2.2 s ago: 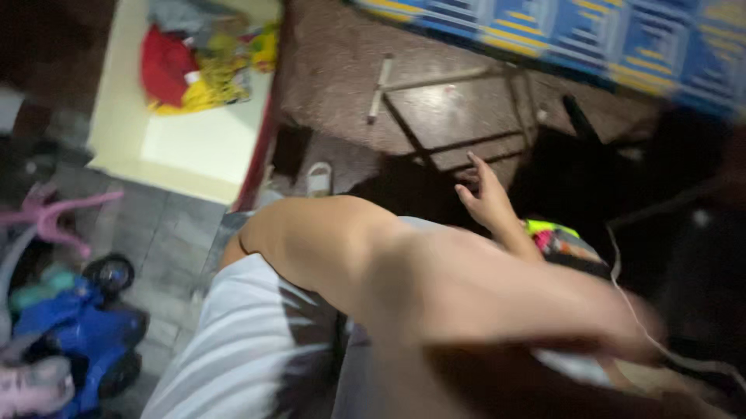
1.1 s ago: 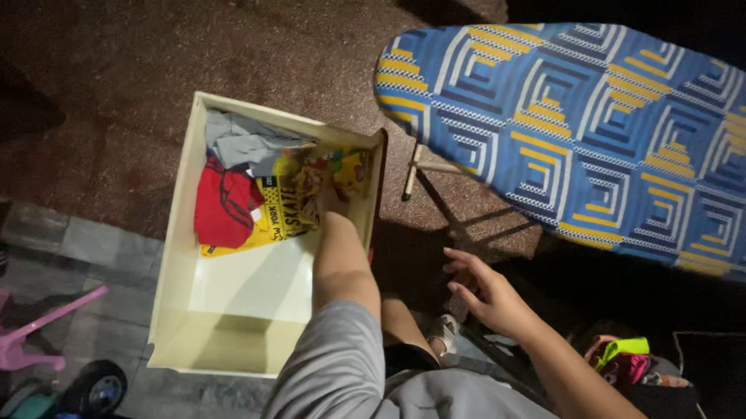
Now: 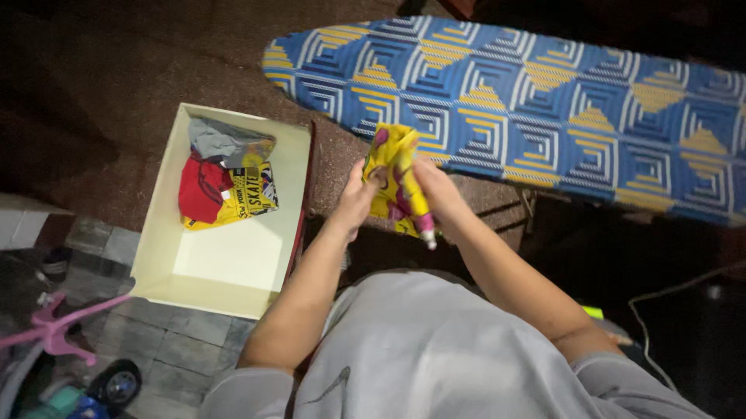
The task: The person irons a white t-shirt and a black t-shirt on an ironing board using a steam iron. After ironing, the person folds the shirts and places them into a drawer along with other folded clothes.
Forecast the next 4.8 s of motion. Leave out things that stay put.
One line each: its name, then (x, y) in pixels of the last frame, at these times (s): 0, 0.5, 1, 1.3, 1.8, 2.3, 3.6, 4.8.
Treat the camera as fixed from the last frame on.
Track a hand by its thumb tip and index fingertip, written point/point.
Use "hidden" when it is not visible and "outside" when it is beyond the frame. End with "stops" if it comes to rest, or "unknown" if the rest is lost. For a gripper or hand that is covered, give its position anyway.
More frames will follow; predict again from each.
yellow cartoon-print garment: (396, 180) (359, 183) (402, 185) (431, 175) (473, 181) (409, 163) (641, 405) (646, 349)
left hand: (379, 172)/(377, 159) (340, 141)/(390, 137) (321, 162)/(374, 180) (352, 167)/(401, 178) (349, 166)/(387, 163) (375, 140)/(420, 144) (632, 369)/(657, 355) (331, 228)/(329, 223)
right hand: (419, 159)/(400, 170) (455, 181)/(450, 173) (489, 180)/(462, 150) (481, 178)/(445, 148) (586, 202)/(565, 164) (390, 216)/(401, 191) outside (417, 224)/(420, 193)

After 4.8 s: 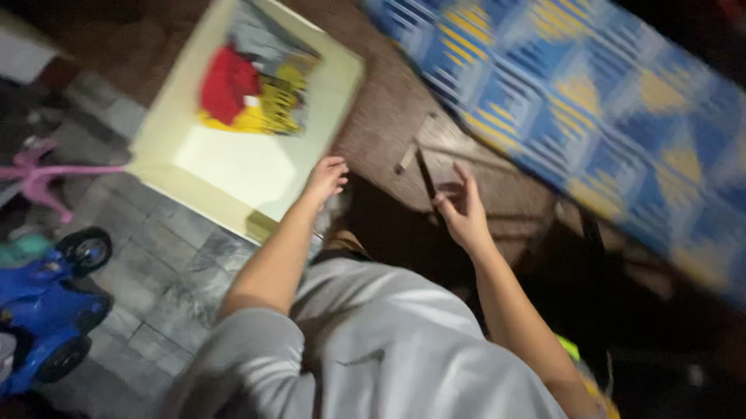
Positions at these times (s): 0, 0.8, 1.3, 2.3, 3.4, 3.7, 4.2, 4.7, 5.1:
red and blue Spider-Man shirt: (230, 85) (219, 68) (218, 67) outside (703, 41) (652, 119) (661, 123) (654, 131) (642, 132)
left hand: (346, 172)/(345, 167) (238, 101)/(216, 116) (229, 102)/(218, 105) (261, 99)/(287, 88) outside (501, 58)/(486, 31) (494, 56)/(490, 31) (511, 48)/(481, 22) (492, 33)/(490, 27)
right hand: (443, 203)/(458, 171) (325, 137)/(323, 124) (317, 138)/(314, 127) outside outside outside/(742, 195) outside outside outside

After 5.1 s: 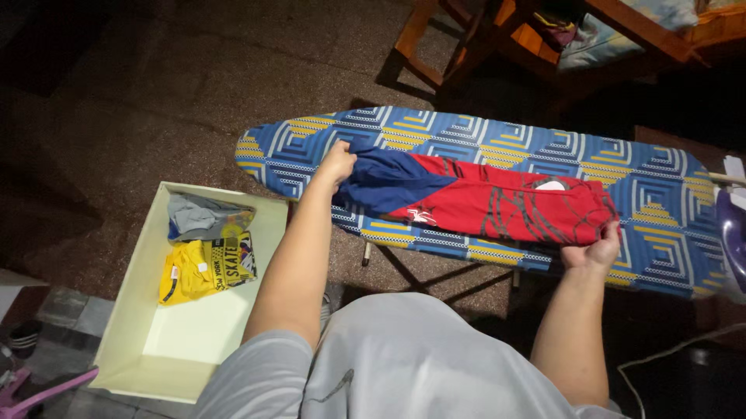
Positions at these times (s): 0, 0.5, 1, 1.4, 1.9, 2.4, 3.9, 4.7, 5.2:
red and blue Spider-Man shirt: (478, 199) (473, 200) (472, 204) (435, 194) (389, 185) (389, 191) (35, 319) (103, 273) (159, 264)
left hand: (356, 157)/(355, 151) (361, 169)/(344, 148) (360, 170)/(350, 157) (389, 160)/(404, 163) (365, 169)/(360, 147) (407, 226)/(396, 176) (219, 297)/(213, 280) (213, 279)/(187, 278) (212, 270)/(205, 293)
right hand: (618, 218)/(598, 193) (620, 218)/(597, 192) (622, 216)/(597, 190) (501, 164)/(497, 147) (415, 203)/(425, 168) (457, 190)/(481, 179) (193, 251)/(187, 248) (164, 249)/(162, 235) (213, 223)/(220, 206)

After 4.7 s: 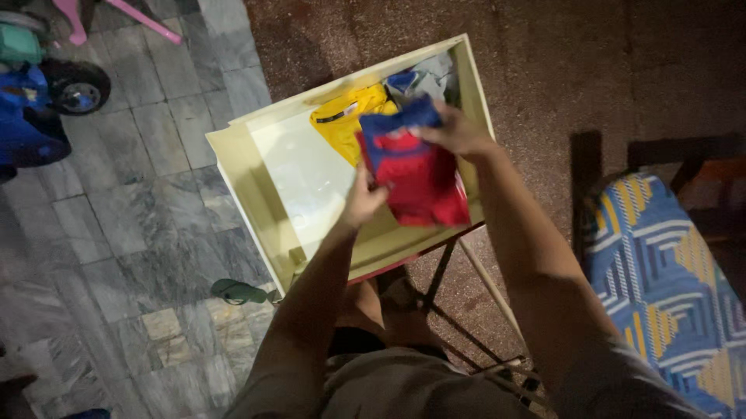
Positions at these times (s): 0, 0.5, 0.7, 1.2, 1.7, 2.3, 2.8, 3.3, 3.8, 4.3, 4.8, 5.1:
red and blue Spider-Man shirt: (414, 165) (389, 132) (388, 132) (375, 137) (350, 137) (350, 137) (350, 137) (350, 137) (350, 137) hidden hidden hidden
gray shirt with blue collar: (427, 81) (430, 94) (433, 98) (428, 104) (420, 202) (387, 168) (362, 161) (362, 157) (362, 157) (362, 157) hidden hidden
maroon and gray striped shirt: hidden hidden hidden hidden (426, 94) (426, 94) (428, 102) (425, 101) (483, 133) (390, 224) (358, 161) (359, 165)
yellow skate-print shirt: (344, 121) (344, 121) (344, 121) (344, 121) (344, 121) (344, 121) (344, 121) (344, 121) (344, 121) (344, 121) (344, 121) (316, 126)
left hand: (392, 190)/(373, 154) (379, 151)/(344, 150) (379, 147)/(341, 153) (364, 155)/(334, 141) (373, 176)/(403, 182) (365, 173)/(348, 137) (349, 174)/(322, 169) (361, 178)/(356, 167) (370, 115)/(401, 94) (353, 189)/(368, 194) (333, 159)/(322, 155) (347, 168)/(328, 159)
right hand: (417, 137)/(422, 108) (443, 132)/(465, 126) (443, 139)/(470, 146) (455, 134)/(459, 139) (464, 215)/(459, 198) (404, 169)/(397, 153) (437, 119)/(446, 129) (437, 109)/(429, 116) (536, 173)/(515, 169) (430, 280)/(424, 262) (403, 234)/(406, 213) (386, 172)/(399, 159)

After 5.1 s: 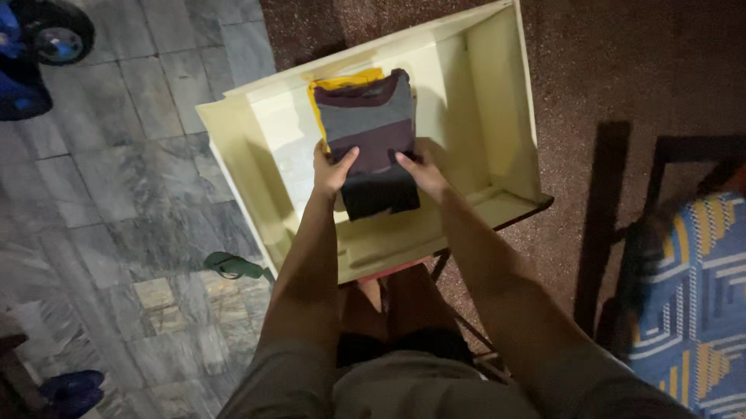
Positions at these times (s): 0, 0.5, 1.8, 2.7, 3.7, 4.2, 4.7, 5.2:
maroon and gray striped shirt: (368, 145) (386, 139) (444, 121) stops
yellow skate-print shirt: (321, 95) (338, 87) (395, 78) stops
left hand: (356, 148)/(333, 135) (377, 141)/(354, 131) (604, 370)/outside outside outside outside outside outside
right hand: (400, 157)/(414, 142) (518, 118)/(537, 114) outside/(633, 397) outside outside outside outside outside

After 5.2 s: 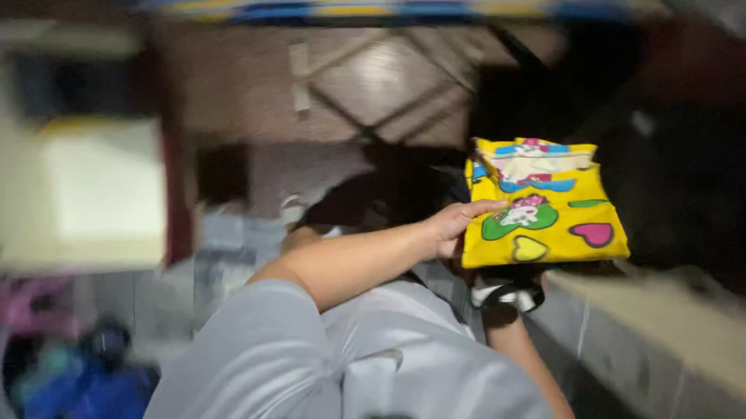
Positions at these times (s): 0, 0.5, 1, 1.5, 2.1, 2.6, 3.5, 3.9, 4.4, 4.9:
yellow cartoon-print garment: (542, 207) (174, 183) (57, 184) (30, 116) (36, 64) (36, 64) hidden hidden hidden hidden
black garment with white trim: (509, 285) (257, 223) (162, 226) (139, 166) (130, 93) (130, 93) hidden hidden hidden hidden
bunch of folded gray, pink and red clothes: (507, 197) (507, 197) (507, 197) (507, 197) (507, 197) (507, 197) (509, 219) (522, 218) (526, 222) (537, 230)
left hand: (497, 203)/(512, 210) (176, 207)/(187, 189) (64, 201)/(81, 196) (43, 144)/(35, 132) (96, 119)/(93, 131) (200, 119)/(186, 102) (490, 201)/(480, 184) (515, 230)/(506, 202) (510, 232)/(510, 209) (521, 216)/(534, 229)
right hand: (517, 245)/(485, 235) (217, 168)/(220, 167) (59, 176)/(73, 160) (17, 90)/(21, 84) (150, 100)/(149, 88) (356, 209)/(365, 194) (486, 234)/(525, 224) (491, 234)/(523, 226) (500, 227)/(526, 231) (529, 236)/(563, 232)

